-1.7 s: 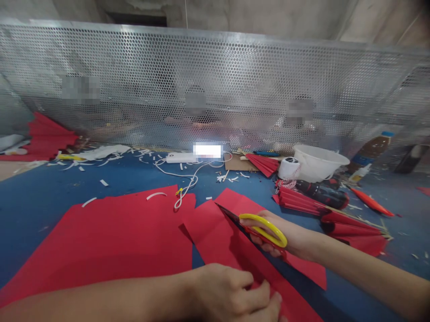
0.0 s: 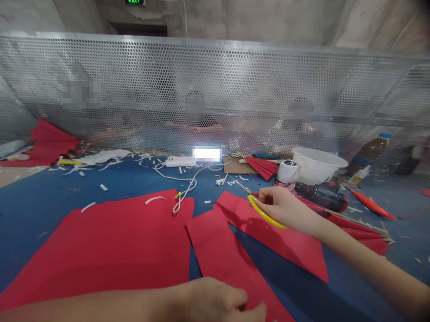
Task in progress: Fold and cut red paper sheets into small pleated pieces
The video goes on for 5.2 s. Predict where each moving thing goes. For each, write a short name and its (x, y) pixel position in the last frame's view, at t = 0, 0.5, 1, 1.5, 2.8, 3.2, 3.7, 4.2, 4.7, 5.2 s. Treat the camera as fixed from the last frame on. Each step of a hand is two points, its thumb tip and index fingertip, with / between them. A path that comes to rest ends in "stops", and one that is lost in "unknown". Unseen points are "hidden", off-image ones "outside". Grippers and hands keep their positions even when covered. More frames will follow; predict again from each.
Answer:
yellow-handled scissors: (262, 209) (271, 199) (267, 201) (274, 206) (272, 212) (285, 208) (269, 228) (271, 232) stops
long red paper strip: (230, 267) (245, 266) (233, 271) (241, 256) (260, 253) (247, 241) (233, 232) (240, 237) stops
left hand: (252, 321)/(269, 321) (260, 295)/(259, 276) (225, 219)/(225, 210) (230, 198)/(229, 202) (230, 213)/(240, 211) (234, 200)/(231, 199) (225, 184)/(221, 189) (234, 194)/(227, 200) stops
right hand: (251, 205)/(267, 209) (269, 200)/(278, 206) (267, 203)/(273, 205) (261, 205)/(263, 197) (257, 213)/(260, 201) (277, 194)/(261, 195) (254, 222)/(247, 223) (255, 226)/(251, 227) (255, 229)/(253, 231) (254, 228)/(254, 234)

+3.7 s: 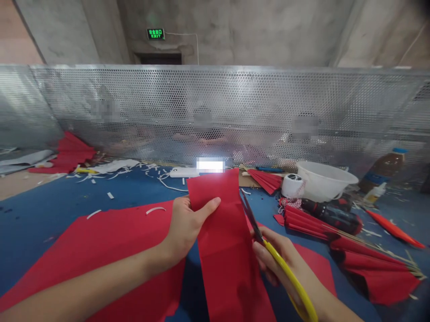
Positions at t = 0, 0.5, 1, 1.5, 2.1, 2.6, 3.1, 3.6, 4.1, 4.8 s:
long red paper strip: (227, 250) (235, 256) (236, 257) (237, 259) (236, 261) stops
left hand: (222, 199)/(219, 203) (230, 209)/(224, 215) (229, 211)/(222, 214) (229, 213)/(223, 216) (230, 213)/(225, 219) (229, 214)/(224, 222) (230, 216)/(222, 220) (232, 219)/(222, 229) (231, 218)/(219, 228) (232, 219)/(224, 224)
right hand: (252, 241)/(247, 241) (254, 246)/(250, 246) (254, 248)/(253, 251) (252, 248)/(254, 254) (250, 246)/(254, 260) (250, 245)/(250, 254) (254, 243)/(250, 251) (253, 242)/(251, 257) (251, 243)/(253, 258) (251, 244)/(254, 265)

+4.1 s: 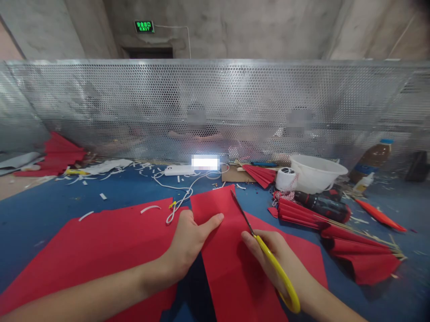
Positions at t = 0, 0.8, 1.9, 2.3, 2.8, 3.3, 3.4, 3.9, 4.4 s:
yellow-handled scissors: (262, 246) (261, 248) (267, 248) (267, 247) (266, 245) (270, 214) (268, 215) (262, 216) (266, 206)
long red paper strip: (230, 257) (228, 256) (231, 262) (232, 263) (232, 262) (226, 264) (226, 265) (224, 257) (206, 251)
left hand: (224, 213)/(213, 224) (225, 213)/(218, 219) (232, 221)/(220, 229) (231, 223)/(214, 228) (231, 223)/(218, 228) (220, 215)/(208, 217) (219, 216)/(207, 217) (219, 205)/(215, 206) (209, 202)/(208, 196)
right hand: (245, 236)/(247, 250) (244, 237)/(248, 257) (252, 235)/(249, 251) (251, 234)/(249, 253) (244, 230)/(258, 255) (269, 213)/(271, 207) (269, 216)/(268, 207) (265, 215)/(267, 202) (268, 209)/(269, 194)

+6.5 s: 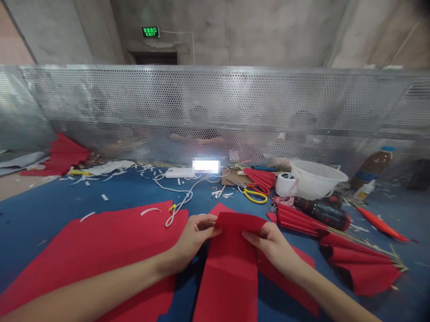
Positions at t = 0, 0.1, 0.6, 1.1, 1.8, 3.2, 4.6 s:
long red paper strip: (230, 268) (231, 270) (236, 278) (241, 280) (253, 288) (234, 283) (244, 291)
left hand: (226, 230)/(228, 226) (220, 229)/(224, 227) (231, 233)/(228, 229) (232, 236)/(229, 250) (243, 260)/(225, 273) (232, 240)/(228, 250) (235, 246)/(228, 258)
right hand: (242, 233)/(232, 229) (247, 235)/(236, 232) (238, 236)/(241, 245) (237, 238)/(237, 249) (244, 262)/(243, 265) (244, 241)/(251, 253) (237, 250)/(246, 259)

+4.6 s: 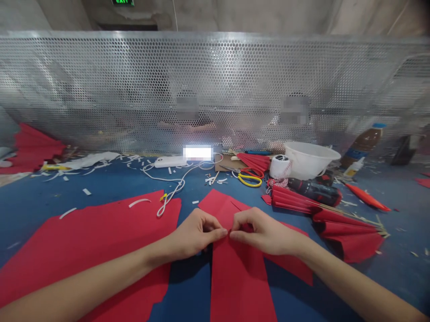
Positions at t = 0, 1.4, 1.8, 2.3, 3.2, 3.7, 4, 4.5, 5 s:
long red paper strip: (239, 273) (235, 252) (231, 245) (228, 245) (226, 260) (226, 273) (221, 277) (217, 280) (227, 263)
left hand: (229, 231)/(223, 243) (225, 212)/(222, 221) (216, 203)/(211, 209) (216, 206)/(217, 199) (222, 216)/(223, 211) (233, 244)/(236, 234) (223, 234)/(231, 233) (220, 216)/(224, 223) (224, 216)/(224, 222)
right hand: (231, 234)/(241, 242) (242, 203)/(244, 188) (250, 200)/(257, 193) (242, 207)/(241, 204) (239, 211)/(238, 217) (236, 216)/(237, 223) (234, 289)/(229, 240) (223, 259)/(222, 253) (237, 209)/(236, 215)

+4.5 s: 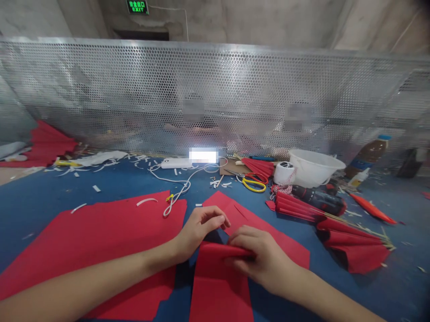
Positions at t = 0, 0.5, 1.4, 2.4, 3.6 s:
long red paper strip: (222, 282) (232, 265) (232, 266) (217, 267) (229, 270)
left hand: (227, 219)/(230, 226) (230, 219)/(229, 225) (225, 210)/(225, 217) (233, 224)/(222, 238) (232, 225)/(231, 230)
right hand: (228, 261)/(227, 256) (242, 213)/(241, 219) (243, 212)/(243, 223) (239, 223)/(242, 236) (243, 229)/(252, 242)

